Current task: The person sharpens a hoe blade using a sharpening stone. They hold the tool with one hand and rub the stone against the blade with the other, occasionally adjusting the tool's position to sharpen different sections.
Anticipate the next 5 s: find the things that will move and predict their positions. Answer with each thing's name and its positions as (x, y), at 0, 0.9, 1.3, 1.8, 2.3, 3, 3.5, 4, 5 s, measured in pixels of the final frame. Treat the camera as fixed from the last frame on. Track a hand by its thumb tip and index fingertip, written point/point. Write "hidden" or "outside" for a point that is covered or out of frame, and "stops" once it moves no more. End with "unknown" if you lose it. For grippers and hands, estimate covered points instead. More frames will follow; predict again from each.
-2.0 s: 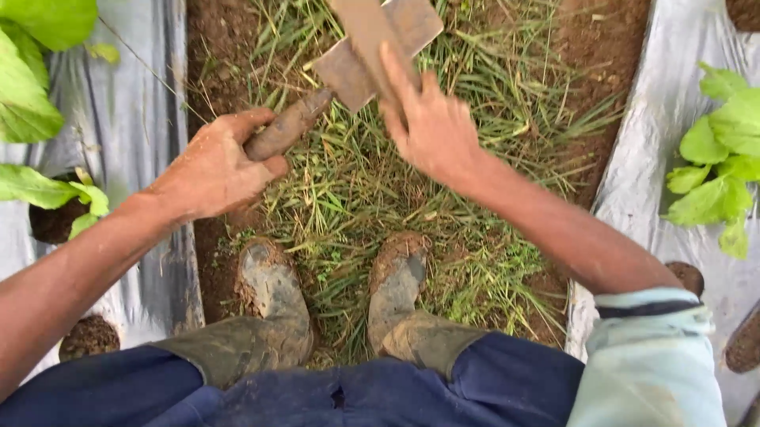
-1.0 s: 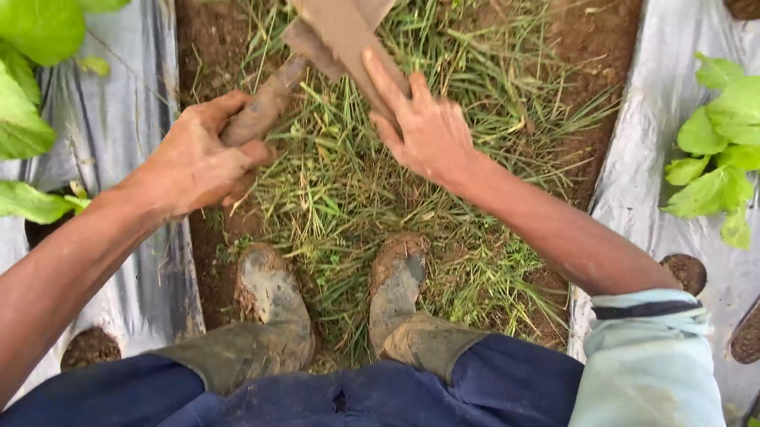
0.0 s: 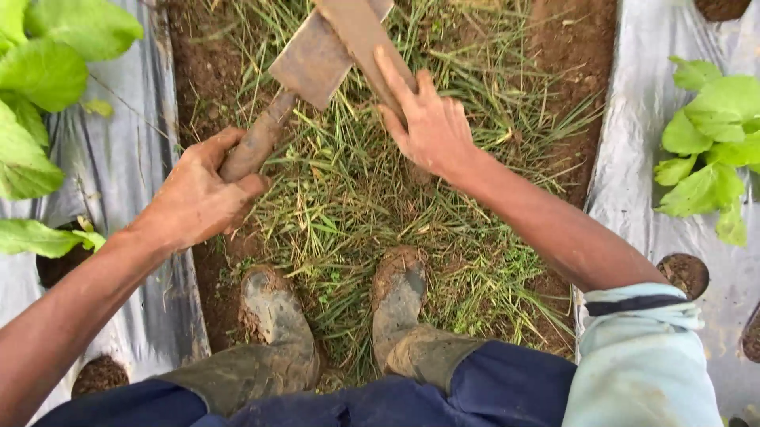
hand hoe with wooden handle: (306, 69) (314, 19) (296, 8) (286, 1) (282, 3) (259, 14) (246, 29) (289, 90) (277, 91)
brown rectangular sharpening stone: (372, 50) (452, 68) (448, 66) (448, 69) (447, 72) (446, 75) (448, 74) (450, 75) outside
left hand: (260, 185)/(264, 154) (255, 180)/(244, 143) (244, 179)/(230, 142) (246, 178)/(226, 139) (247, 175)/(224, 135) (246, 164)/(231, 144) (214, 128)/(208, 128) (232, 160)/(202, 136) (230, 155)/(216, 148)
right hand: (383, 101)/(382, 50) (436, 99)/(462, 87) (432, 101)/(462, 85) (432, 108)/(462, 93) (430, 110)/(460, 95) (430, 113)/(460, 100) (442, 114)/(468, 103) (441, 120)/(465, 109) (456, 68)/(487, 24)

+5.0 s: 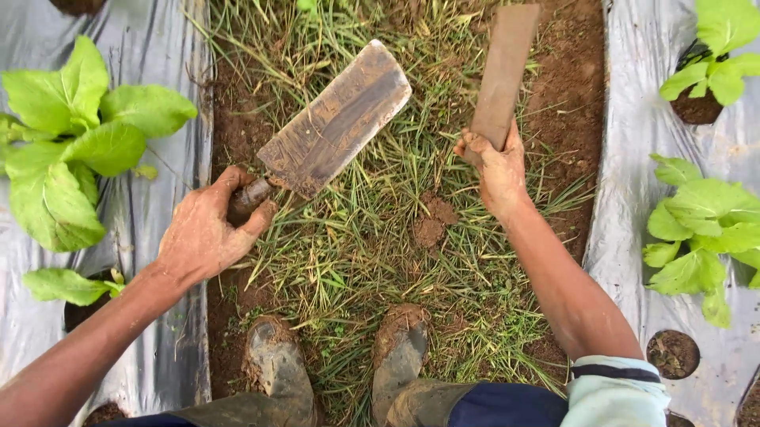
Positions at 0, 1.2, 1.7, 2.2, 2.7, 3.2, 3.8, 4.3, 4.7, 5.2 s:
hand hoe with wooden handle: (311, 149) (393, 74) (390, 84) (397, 80) (403, 57) (356, 60) (298, 51) (282, 64) (309, 77) (314, 82)
brown rectangular sharpening stone: (501, 81) (504, 42) (491, 59) (497, 63) (497, 59) (481, 74) (372, 65) (321, 90) (339, 66) (340, 72)
left hand: (263, 204)/(250, 195) (360, 151)/(349, 150) (353, 153)/(341, 145) (340, 149)/(319, 113) (340, 142)/(319, 130) (224, 51)/(259, 62) (184, 22)/(205, 41) (183, 41)/(197, 48) (216, 46)/(223, 49) (220, 50)/(234, 61)
right hand: (469, 139)/(497, 104) (451, 60)/(436, 65) (422, 76)/(424, 66) (434, 71)/(427, 67) (442, 56)/(429, 58) (433, 50)/(426, 74) (364, 135)/(394, 68) (332, 160)/(342, 88) (346, 143)/(361, 65) (347, 142)/(352, 67)

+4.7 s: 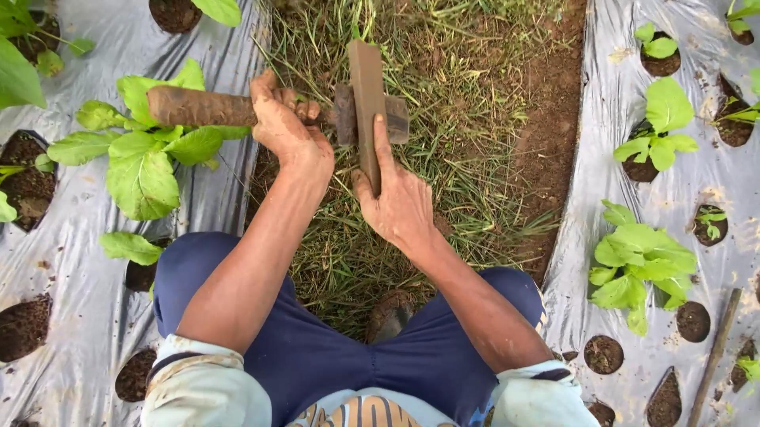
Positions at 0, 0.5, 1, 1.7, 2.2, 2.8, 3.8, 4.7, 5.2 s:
hand hoe with wooden handle: (338, 114) (342, 119) (322, 109) (312, 112) (316, 119) (315, 112) (282, 167) (283, 100) (322, 118)
brown rectangular sharpening stone: (369, 114) (369, 119) (368, 126) (384, 115) (414, 101) (526, 81) (511, 90) (373, 125) (366, 135)
left hand: (265, 78)/(270, 80) (267, 81)/(277, 91) (222, 108)/(244, 101) (215, 68)/(226, 91) (205, 83)/(224, 115) (213, 68)/(220, 106) (187, 72)/(201, 103) (188, 73)/(197, 91) (230, 79)/(240, 92)
right hand: (363, 176)/(388, 116) (364, 175)/(381, 117) (362, 181)/(381, 126) (363, 172)/(390, 119) (392, 149)/(423, 101) (520, 124)/(513, 88) (540, 120)/(508, 96) (366, 189)/(389, 136) (352, 197)/(381, 134)

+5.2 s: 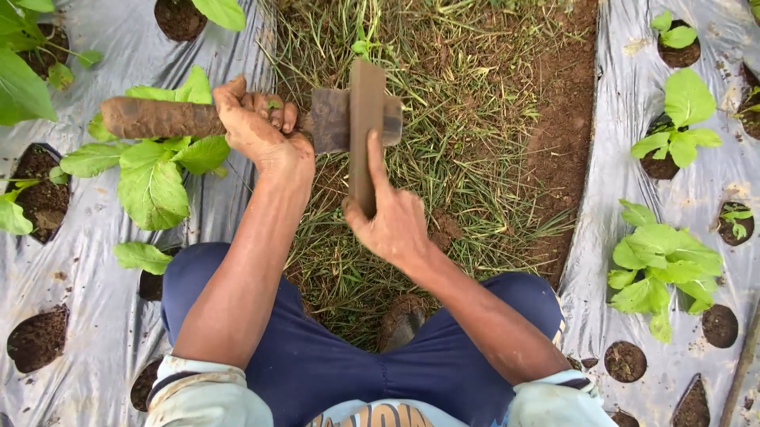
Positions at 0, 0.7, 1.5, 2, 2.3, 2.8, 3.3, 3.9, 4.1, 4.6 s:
hand hoe with wooden handle: (321, 120) (332, 138) (330, 133) (314, 126) (316, 126) (323, 127) (332, 125) (323, 125) (310, 126) (328, 138)
brown rectangular sharpening stone: (365, 135) (358, 121) (365, 125) (349, 152) (359, 149) (387, 132) (416, 104) (415, 110) (380, 143) (401, 112)
left hand: (229, 83)/(239, 96) (249, 103)/(264, 112) (250, 96)/(258, 119) (213, 133)/(236, 119) (214, 129)/(238, 124) (235, 86)/(239, 122) (243, 80)/(249, 103) (217, 89)/(235, 111) (211, 89)/(225, 118) (225, 111)/(245, 126)
right hand: (353, 198)/(380, 134) (350, 188)/(366, 119) (356, 187)/(375, 119) (337, 212)/(353, 145) (347, 209)/(364, 143) (362, 186)/(390, 125) (388, 147)/(425, 98) (389, 151)/(424, 102) (359, 194)/(383, 135) (372, 162)/(406, 105)

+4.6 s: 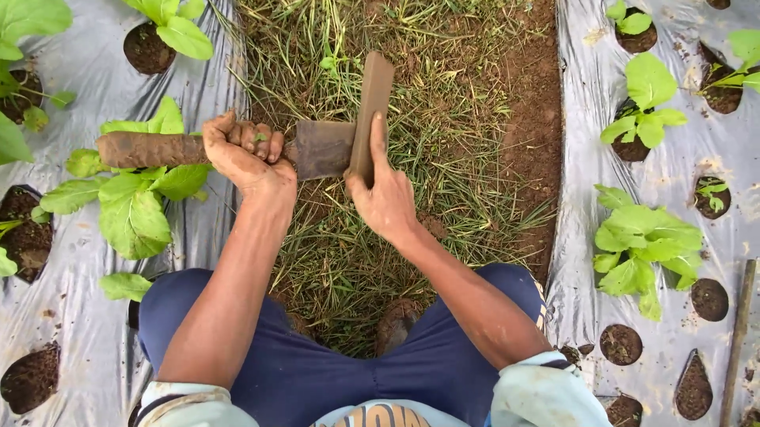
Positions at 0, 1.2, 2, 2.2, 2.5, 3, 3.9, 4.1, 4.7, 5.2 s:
hand hoe with wooden handle: (308, 149) (320, 150) (295, 137) (311, 146) (302, 138) (303, 142) (294, 139) (280, 134) (291, 133) (307, 145)
brown rectangular sharpening stone: (370, 119) (340, 122) (338, 155) (363, 119) (350, 130) (374, 124) (382, 111) (349, 147) (341, 145) (328, 128)
left hand: (205, 132)/(226, 145) (246, 122)/(254, 139) (195, 111)/(214, 134) (212, 125)/(231, 140) (199, 125)/(223, 140) (203, 114)/(222, 137) (190, 110)/(207, 142) (177, 106)/(190, 135) (186, 109)/(205, 133) (217, 119)/(235, 137)
right hand: (347, 169)/(375, 112) (334, 182)/(350, 115) (326, 211)/(341, 147) (347, 176)/(371, 115) (339, 185)/(358, 122) (353, 174)/(379, 116) (363, 152)/(393, 103) (335, 202)/(355, 141) (326, 203)/(344, 141) (324, 193)/(335, 125)

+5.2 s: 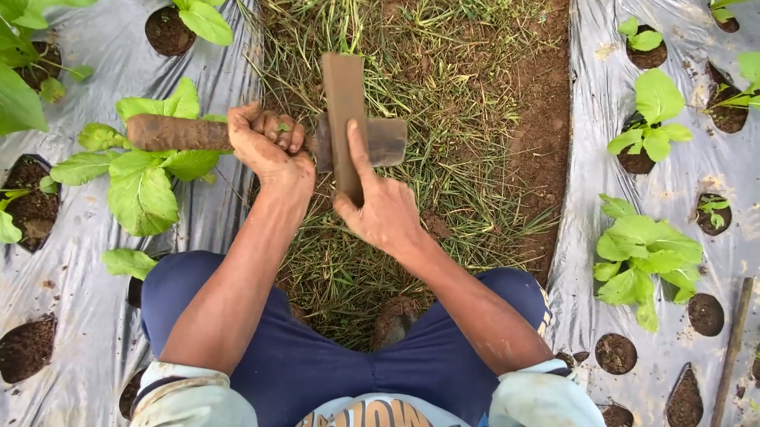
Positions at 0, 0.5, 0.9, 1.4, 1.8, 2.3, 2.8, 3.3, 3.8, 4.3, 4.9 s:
hand hoe with wooden handle: (322, 142) (308, 138) (307, 133) (323, 143) (310, 131) (300, 126) (308, 132) (318, 145) (310, 139) (307, 138) (310, 143)
brown rectangular sharpening stone: (347, 126) (336, 147) (340, 154) (395, 106) (389, 120) (374, 130) (368, 158) (385, 137) (360, 157) (357, 172) (362, 161)
left hand: (235, 110)/(251, 130) (232, 98)/(243, 122) (215, 109)/(230, 119) (232, 107)/(241, 132) (217, 95)/(219, 126) (209, 101)/(213, 134) (218, 101)/(221, 136) (233, 119)/(235, 149) (219, 117)/(226, 147) (210, 111)/(220, 139) (217, 116)/(226, 146)
right hand: (338, 191)/(355, 123) (329, 207)/(341, 145) (336, 214)/(350, 151) (369, 152)/(404, 98) (363, 168)/(397, 113) (350, 178)/(380, 122) (345, 192)/(380, 148) (363, 160)/(398, 128) (341, 191)/(375, 149) (338, 212)/(375, 165) (342, 192)/(377, 149)

